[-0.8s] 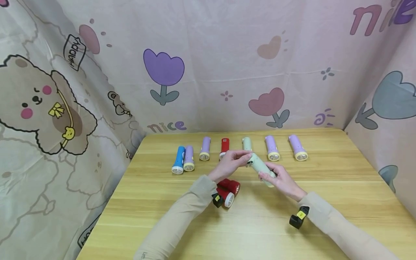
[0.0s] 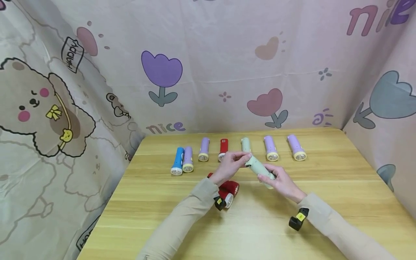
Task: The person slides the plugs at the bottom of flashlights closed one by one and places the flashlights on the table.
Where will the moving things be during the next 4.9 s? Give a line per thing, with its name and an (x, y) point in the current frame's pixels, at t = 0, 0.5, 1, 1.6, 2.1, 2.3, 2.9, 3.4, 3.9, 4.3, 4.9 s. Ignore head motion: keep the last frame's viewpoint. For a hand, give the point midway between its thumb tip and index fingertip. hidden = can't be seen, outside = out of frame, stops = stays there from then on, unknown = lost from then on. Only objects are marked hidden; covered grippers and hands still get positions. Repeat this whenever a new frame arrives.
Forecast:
pale green flashlight: (261, 171) (259, 168) (260, 166) (262, 168) (262, 169) (262, 169) (262, 171) (262, 175) (270, 175) (285, 177) (304, 177)
left hand: (249, 157) (247, 153) (250, 155) (253, 159) (253, 159) (253, 159) (251, 158) (251, 160) (251, 161) (260, 168) (273, 176)
right hand: (254, 174) (253, 170) (255, 169) (255, 171) (253, 172) (254, 172) (255, 174) (254, 177) (264, 177) (278, 176) (297, 175)

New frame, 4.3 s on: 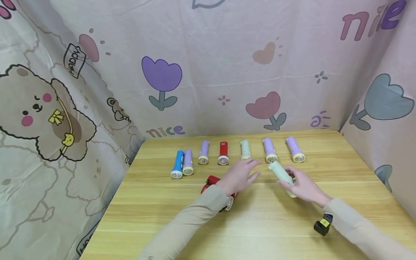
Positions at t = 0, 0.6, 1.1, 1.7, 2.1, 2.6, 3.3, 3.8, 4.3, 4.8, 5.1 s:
pale green flashlight: (283, 178) (302, 177) (311, 182) (311, 186) stops
left hand: (259, 169) (272, 177) (276, 179) (278, 182) (279, 183) (280, 185) (270, 181) (244, 174) (216, 172) (202, 174) (198, 176)
right hand: (277, 177) (296, 176) (304, 183) (308, 183) (306, 182) (306, 185) (308, 183) (274, 172) (231, 178) (216, 184) (216, 190)

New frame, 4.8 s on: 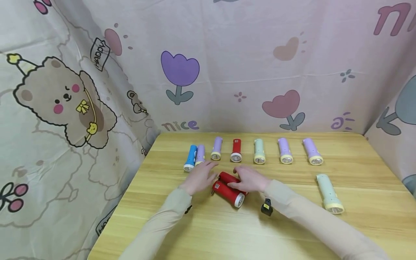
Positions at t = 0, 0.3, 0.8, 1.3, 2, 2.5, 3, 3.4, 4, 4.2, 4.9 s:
all-red flashlight: (233, 181) (233, 181) (233, 181) (235, 180) (245, 176) (255, 170) (266, 169) (270, 170) stops
left hand: (215, 170) (210, 172) (213, 172) (217, 171) (224, 166) (236, 157) (248, 152) (257, 155) (259, 157) stops
right hand: (228, 181) (228, 186) (231, 188) (234, 187) (240, 182) (250, 176) (259, 175) (265, 175) (267, 172) stops

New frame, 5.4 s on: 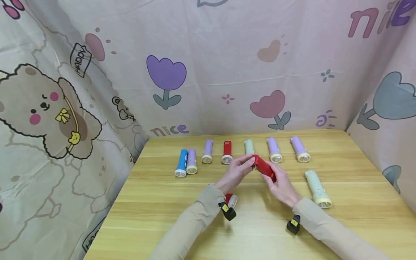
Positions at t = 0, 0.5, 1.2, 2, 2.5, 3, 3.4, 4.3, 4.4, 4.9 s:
all-red flashlight: (265, 168) (264, 168) (262, 169) (262, 171) (262, 171) (261, 174) (263, 174) (263, 176) stops
right hand: (260, 169) (260, 169) (260, 172) (260, 173) (259, 174) (256, 176) (257, 176) (256, 180) (256, 181) (254, 184)

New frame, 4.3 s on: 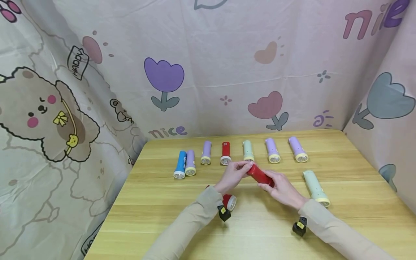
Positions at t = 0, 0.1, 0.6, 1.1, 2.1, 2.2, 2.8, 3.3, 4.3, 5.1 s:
all-red flashlight: (261, 176) (261, 177) (260, 179) (261, 182) (281, 180) (282, 181) (283, 186) stops
left hand: (252, 165) (251, 165) (252, 165) (252, 161) (250, 179) (251, 183) (257, 191) (258, 192) (258, 193) (252, 188)
right hand: (255, 181) (254, 181) (253, 184) (254, 186) (274, 184) (276, 186) (278, 190) (278, 189) (279, 191) (281, 188)

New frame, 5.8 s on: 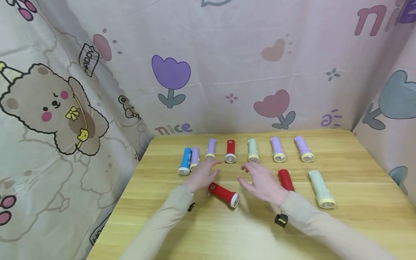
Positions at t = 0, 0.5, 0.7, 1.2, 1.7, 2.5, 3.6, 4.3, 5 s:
red flashlight with white rim: (224, 194) (224, 194) (224, 194) (221, 192) (221, 192) (229, 186) (282, 160) (281, 165) (278, 165)
left hand: (217, 167) (204, 173) (204, 176) (202, 180) (204, 181) (211, 170) (253, 152) (265, 157) (263, 159)
right hand: (237, 176) (214, 188) (215, 192) (215, 197) (217, 198) (223, 193) (275, 164) (273, 166) (269, 168)

